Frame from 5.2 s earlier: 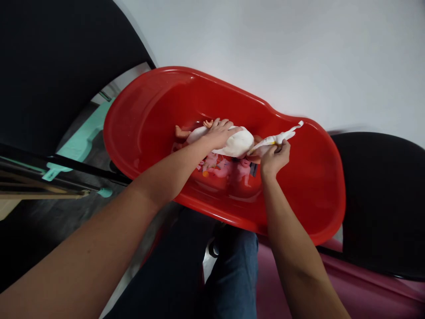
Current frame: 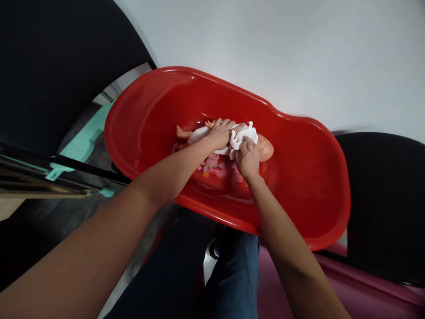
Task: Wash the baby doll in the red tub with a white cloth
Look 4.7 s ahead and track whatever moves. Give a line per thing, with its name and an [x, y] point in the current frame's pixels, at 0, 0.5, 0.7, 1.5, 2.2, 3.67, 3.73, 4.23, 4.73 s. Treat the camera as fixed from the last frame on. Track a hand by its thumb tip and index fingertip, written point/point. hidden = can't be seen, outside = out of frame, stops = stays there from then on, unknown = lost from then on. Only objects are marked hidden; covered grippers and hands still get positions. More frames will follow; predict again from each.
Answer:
white cloth: [243, 137] [246, 137] [246, 137] [239, 140] [238, 148] [243, 153] [242, 160] [220, 139] [230, 175]
left hand: [236, 142]/[244, 125] [231, 136]/[242, 126] [235, 143]/[242, 128] [234, 143]/[246, 128] [230, 139]/[245, 138] [239, 151]/[243, 153] [240, 155]/[243, 158] [221, 139]/[223, 137] [229, 170]/[236, 171]
right hand: [235, 150]/[235, 144] [242, 148]/[243, 143] [240, 147]/[241, 143] [246, 147]/[246, 136] [249, 151]/[251, 150] [252, 149]/[251, 141] [252, 149]/[251, 140] [246, 149]/[251, 140] [246, 151]/[251, 145]

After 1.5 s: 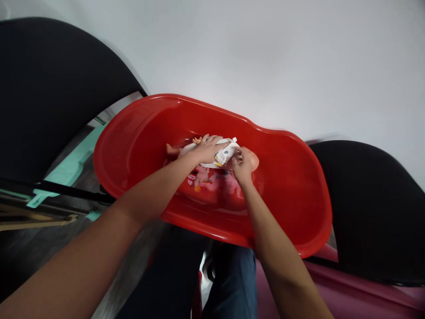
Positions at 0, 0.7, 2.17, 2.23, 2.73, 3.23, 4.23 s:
white cloth: [226, 153] [225, 161] [230, 165] [230, 171] [208, 153] [220, 187] [223, 168]
left hand: [221, 157]/[231, 142] [217, 153]/[231, 151] [226, 164]/[230, 165] [227, 167]/[231, 170] [208, 153]/[210, 151] [219, 182]/[226, 183] [213, 177]/[218, 179]
right hand: [232, 160]/[232, 149] [236, 162]/[237, 162] [238, 161]/[237, 153] [238, 161]/[237, 153] [233, 161]/[237, 152] [233, 163]/[237, 157] [234, 162]/[239, 159]

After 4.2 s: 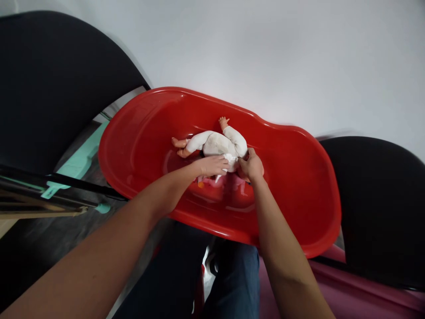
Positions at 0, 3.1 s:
white cloth: [228, 164] [217, 147]
baby doll with white body: [218, 146] [223, 163]
left hand: [217, 174]/[222, 175] [216, 149]/[222, 145]

